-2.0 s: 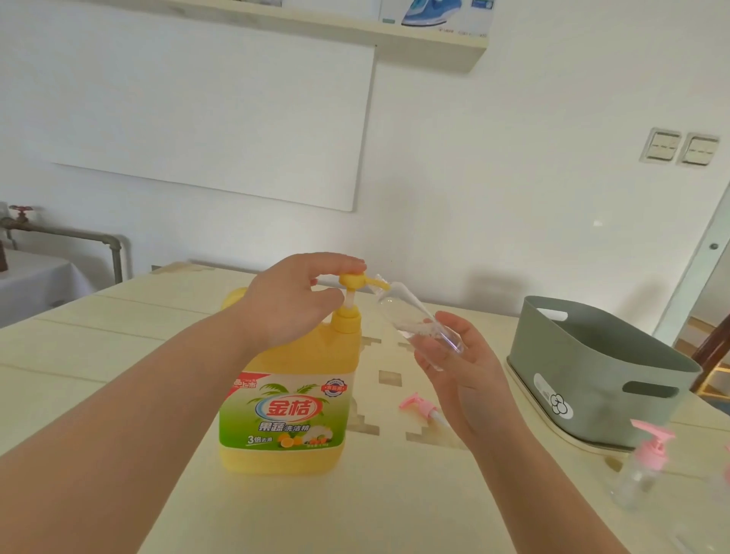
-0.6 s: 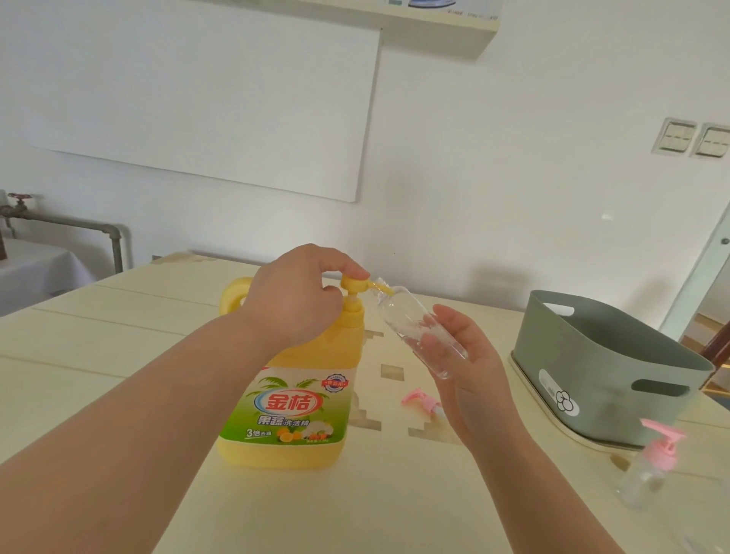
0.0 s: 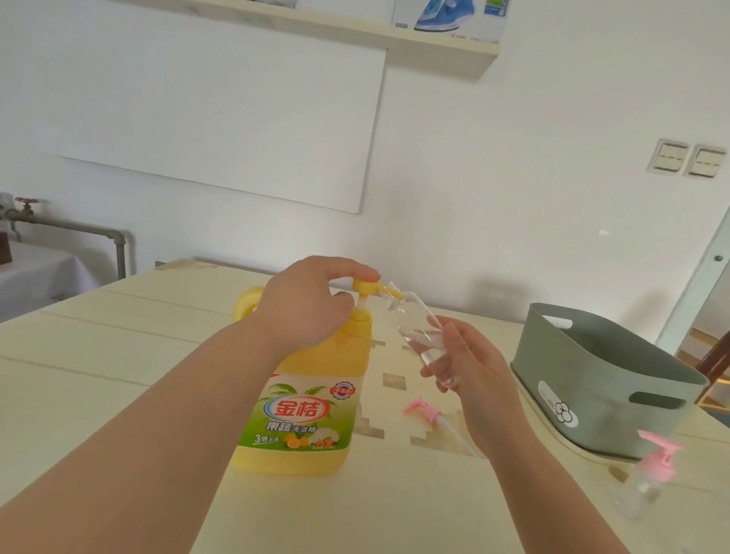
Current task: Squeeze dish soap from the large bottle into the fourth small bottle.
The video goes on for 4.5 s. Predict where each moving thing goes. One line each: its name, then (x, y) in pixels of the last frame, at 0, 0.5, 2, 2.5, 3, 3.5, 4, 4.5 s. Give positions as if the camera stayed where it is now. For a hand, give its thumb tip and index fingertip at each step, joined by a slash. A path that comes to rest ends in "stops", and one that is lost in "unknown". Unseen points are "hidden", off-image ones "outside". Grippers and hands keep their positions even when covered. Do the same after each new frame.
left hand: (340, 295)/(381, 273) (350, 303)/(382, 282) (347, 300)/(389, 268) (346, 307)/(391, 261) (344, 303)/(390, 274) (353, 315)/(398, 261) (352, 308)/(395, 273) (357, 310)/(401, 266)
right hand: (445, 325)/(422, 322) (432, 329)/(427, 321) (428, 344)/(430, 320) (417, 358)/(432, 319) (406, 367)/(430, 323) (430, 335)/(436, 308) (415, 358)/(432, 323) (412, 355)/(432, 317)

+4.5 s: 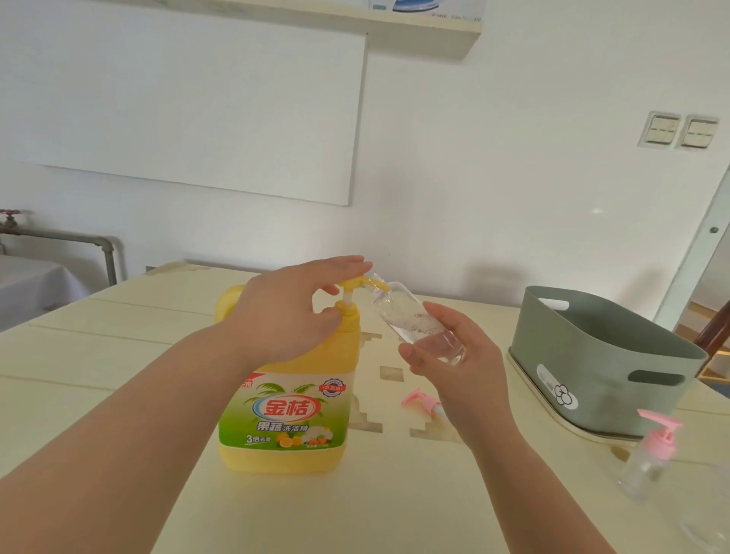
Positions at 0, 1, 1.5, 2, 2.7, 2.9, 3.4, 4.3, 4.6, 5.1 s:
large yellow dish soap bottle: (287, 386) (289, 387) (286, 387) (288, 388) (290, 389) (290, 388) (285, 385) (285, 385) (289, 381) (337, 369)
small clear bottle: (416, 322) (418, 327) (422, 323) (417, 331) (415, 331) (421, 336) (422, 344) (377, 377) (356, 375) (350, 366)
left hand: (342, 304)/(385, 256) (337, 305)/(378, 264) (349, 304)/(380, 245) (350, 299)/(371, 267) (360, 277)/(373, 277) (362, 276)/(372, 277) (404, 308)/(389, 305) (403, 363)/(370, 333) (383, 370)/(357, 340) (381, 377)/(363, 344)
right hand: (402, 348)/(420, 307) (408, 350)/(420, 312) (408, 345)/(425, 308) (405, 355)/(420, 317) (409, 350)/(419, 322) (419, 352)/(424, 330) (450, 369)/(410, 355) (348, 254)/(335, 253) (363, 273)/(339, 269) (372, 298)/(353, 269)

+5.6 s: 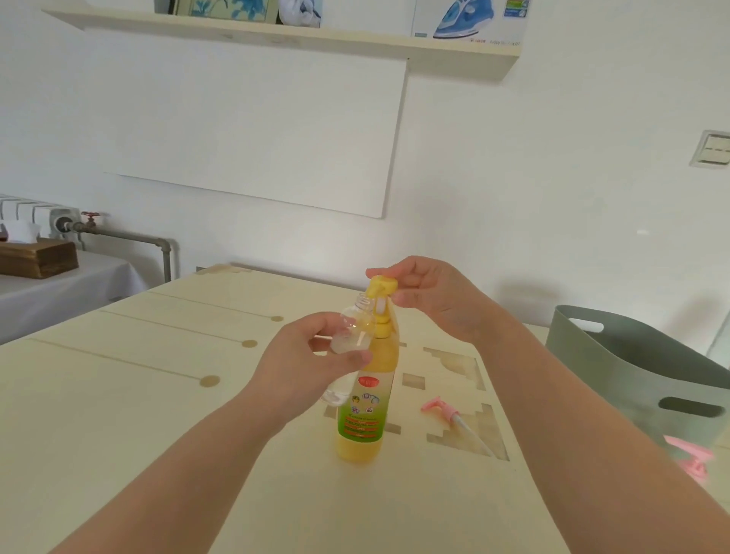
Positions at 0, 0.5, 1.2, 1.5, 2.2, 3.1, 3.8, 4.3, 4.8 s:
small clear bottle: (349, 348) (334, 334) (324, 328) (318, 312) (322, 321) (323, 321) (321, 312) (323, 316) (324, 310)
left hand: (370, 353)/(359, 328) (358, 334)/(344, 304) (346, 341)/(333, 305) (343, 321)/(330, 282) (342, 331)/(333, 289) (342, 329)/(332, 289) (344, 323)/(334, 281) (343, 326)/(335, 282) (345, 318)/(334, 279)
right hand: (385, 302)/(385, 283) (379, 289)/(383, 281) (376, 290)/(384, 303) (382, 271)/(382, 283) (386, 288)/(393, 302) (387, 290)/(391, 300) (387, 277)/(392, 294) (384, 287)/(388, 299) (391, 273)/(390, 290)

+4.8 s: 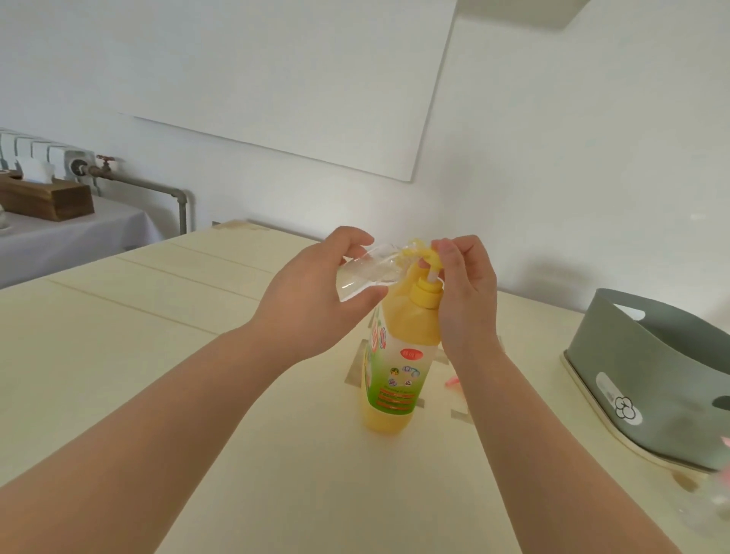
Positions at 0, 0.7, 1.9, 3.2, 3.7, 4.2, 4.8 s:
small clear bottle: (363, 274) (369, 269) (368, 275) (366, 290) (369, 279) (366, 288) (365, 282)
left hand: (385, 285)/(375, 241) (375, 291)/(366, 255) (370, 286)/(366, 249) (376, 310)/(365, 281) (380, 298)/(369, 266) (376, 309)/(366, 273) (375, 303)/(369, 267)
right hand: (439, 239)/(436, 258) (430, 237)/(424, 250) (438, 247)/(434, 268) (432, 255)/(429, 279) (433, 242)/(436, 260) (427, 255)/(430, 277) (431, 247)/(432, 266)

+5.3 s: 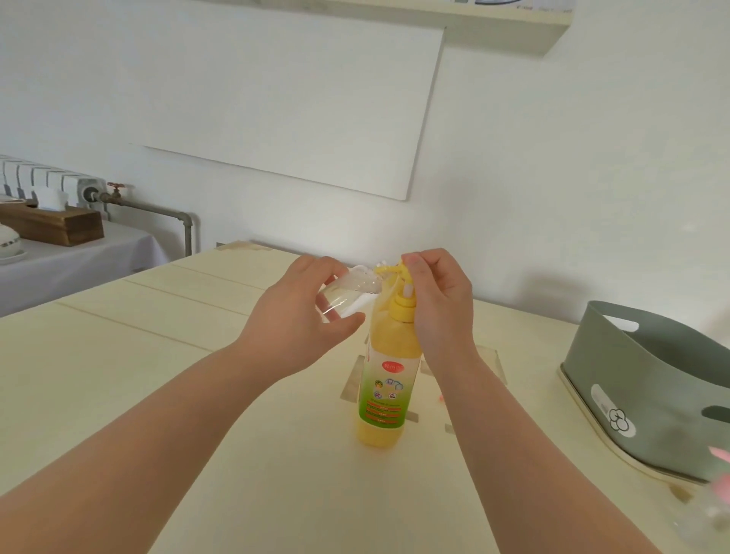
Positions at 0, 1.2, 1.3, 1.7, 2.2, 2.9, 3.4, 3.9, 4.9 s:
small clear bottle: (346, 294) (353, 298) (356, 298) (358, 295) (334, 289) (322, 287) (319, 296) (324, 286) (322, 299)
left hand: (361, 313)/(351, 285) (375, 316)/(363, 294) (377, 313)/(364, 289) (377, 311)/(365, 288) (355, 303)/(344, 283) (347, 301)/(335, 276) (340, 311)/(329, 283) (346, 305)/(335, 276) (343, 314)/(327, 284)
right hand: (408, 255)/(404, 268) (432, 251)/(406, 251) (426, 258)/(403, 256) (419, 258)/(394, 259) (383, 260)/(389, 266) (384, 258)/(369, 252) (378, 266)/(362, 263) (387, 259)/(367, 251) (387, 265)/(369, 255)

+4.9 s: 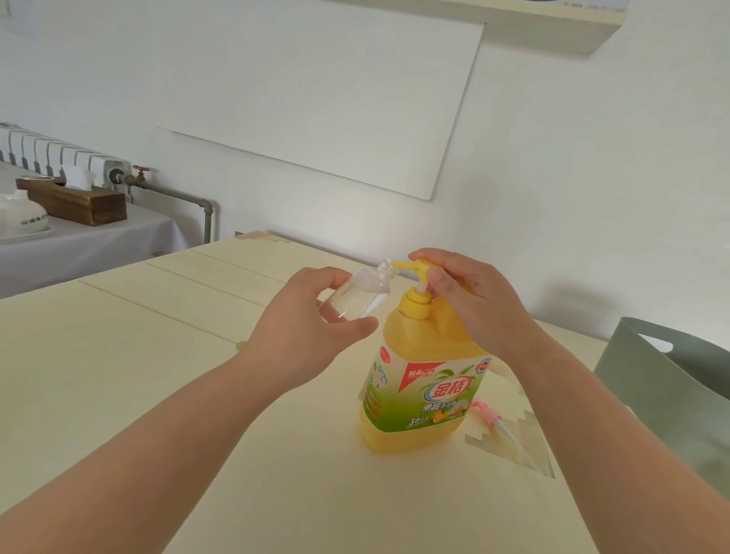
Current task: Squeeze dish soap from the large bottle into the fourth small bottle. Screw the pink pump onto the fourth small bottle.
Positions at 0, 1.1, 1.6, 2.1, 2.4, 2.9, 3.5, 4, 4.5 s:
small clear bottle: (355, 297) (363, 305) (363, 308) (501, 441) (516, 482) (500, 467) (499, 468) (592, 509) (595, 507)
pink pump with tube: (487, 415) (487, 415) (487, 415) (487, 415) (487, 415) (487, 415) (509, 411) outside (658, 468)
left hand: (376, 315)/(361, 282) (387, 319)/(372, 295) (391, 319)/(375, 294) (537, 465)/(518, 426) (545, 505)/(532, 460) (520, 497)/(518, 442) (520, 502)/(514, 451) (615, 545)/(611, 501) (619, 537)/(612, 499)
right hand: (425, 266)/(406, 254) (427, 263)/(408, 254) (427, 260)/(416, 235) (559, 345)/(549, 324) (550, 412)/(537, 389) (495, 419)/(489, 418) (503, 400)/(502, 405) (718, 360)/(688, 374) (637, 449)/(625, 438)

